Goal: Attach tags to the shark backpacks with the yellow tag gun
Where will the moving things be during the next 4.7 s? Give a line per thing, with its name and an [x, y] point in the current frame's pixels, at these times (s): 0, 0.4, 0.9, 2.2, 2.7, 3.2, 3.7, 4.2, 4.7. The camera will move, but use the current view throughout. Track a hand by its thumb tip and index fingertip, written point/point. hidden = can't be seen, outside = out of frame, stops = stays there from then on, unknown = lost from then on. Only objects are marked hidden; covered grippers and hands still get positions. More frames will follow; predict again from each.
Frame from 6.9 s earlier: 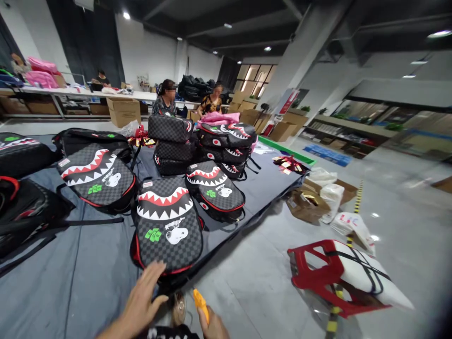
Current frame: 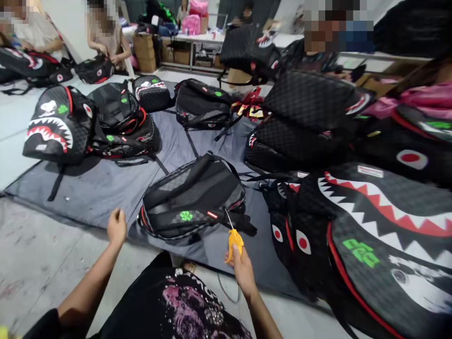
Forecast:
yellow tag gun: [235, 242] [231, 229] [200, 204] [269, 223] [261, 217] [208, 276] [208, 251] [209, 250] [198, 287]
checkered shark backpack: [192, 198] [189, 196] [188, 199] [193, 201] [195, 199] [196, 196] [197, 194] [197, 189] [200, 186]
right hand: [235, 241]/[231, 244] [231, 232]/[228, 235] [200, 203]/[204, 211] [260, 228]/[270, 246] [255, 225]/[261, 229] [206, 285]/[210, 291] [202, 254]/[205, 257] [203, 251]/[208, 257] [193, 291]/[194, 293]

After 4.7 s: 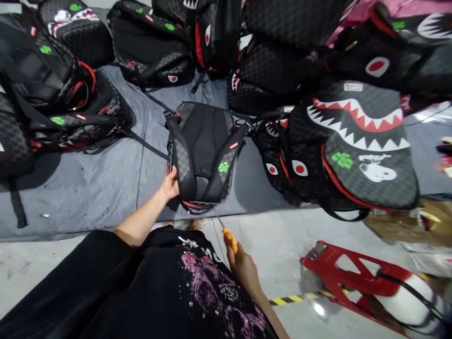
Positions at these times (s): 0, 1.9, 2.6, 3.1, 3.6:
yellow tag gun: [230, 240] [197, 126] [145, 79] [104, 102] [144, 104]
checkered shark backpack: [203, 153] [218, 165] [230, 135] stops
checkered shark backpack: [152, 45] [152, 45] [149, 55] [114, 104] [123, 143]
left hand: [175, 167]/[190, 172] [169, 128]/[166, 116] [77, 151]/[75, 137] unknown
right hand: [228, 245]/[228, 245] [192, 125]/[193, 130] [143, 81]/[146, 79] [104, 105]/[103, 106] [142, 107]/[144, 107]

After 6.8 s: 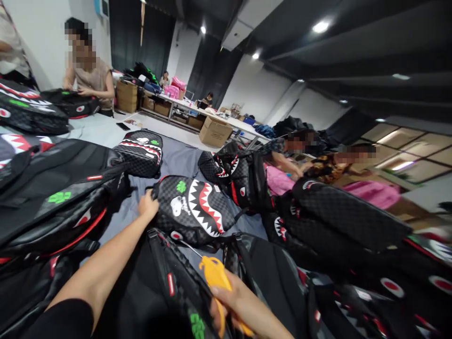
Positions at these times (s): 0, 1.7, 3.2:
checkered shark backpack: [272, 282] [227, 260] [234, 307]
checkered shark backpack: [194, 209] [93, 296] [93, 296]
left hand: [158, 196]/[154, 189] outside outside

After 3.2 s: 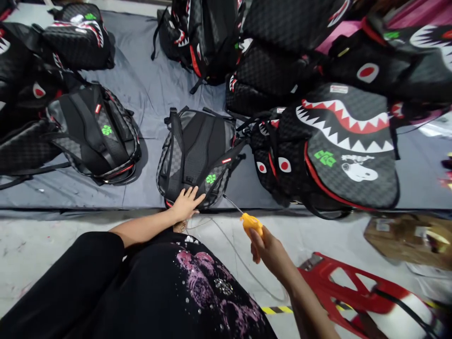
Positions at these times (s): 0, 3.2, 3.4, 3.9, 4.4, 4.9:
yellow tag gun: [252, 225] hidden [209, 195] [230, 191] [245, 197] [243, 198]
checkered shark backpack: [198, 155] [205, 158] [208, 158] [208, 156] [200, 160] [202, 163]
left hand: [197, 212]/[204, 195] [194, 135]/[187, 146] [190, 129]/[186, 140] [194, 133]/[189, 142] [194, 139]/[188, 142] [193, 138]/[187, 143]

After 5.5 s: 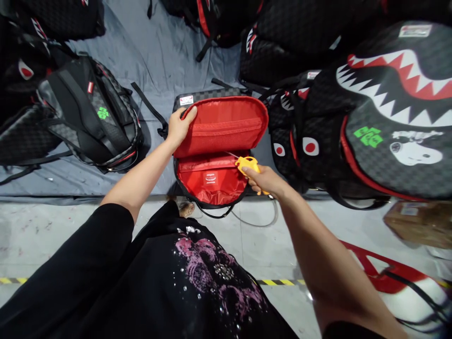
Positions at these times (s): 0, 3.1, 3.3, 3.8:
yellow tag gun: [249, 169] [200, 164] [216, 152] [181, 146]
checkered shark backpack: [215, 151] outside stops
checkered shark backpack: [92, 113] [163, 140] [167, 137] [169, 142]
left hand: [196, 106]/[189, 120] [182, 147]/[180, 134] [179, 157]/[172, 129] [161, 155]/[143, 135]
right hand: [237, 170]/[243, 177] [199, 165]/[199, 169] [208, 152]/[208, 161] [182, 144]/[188, 154]

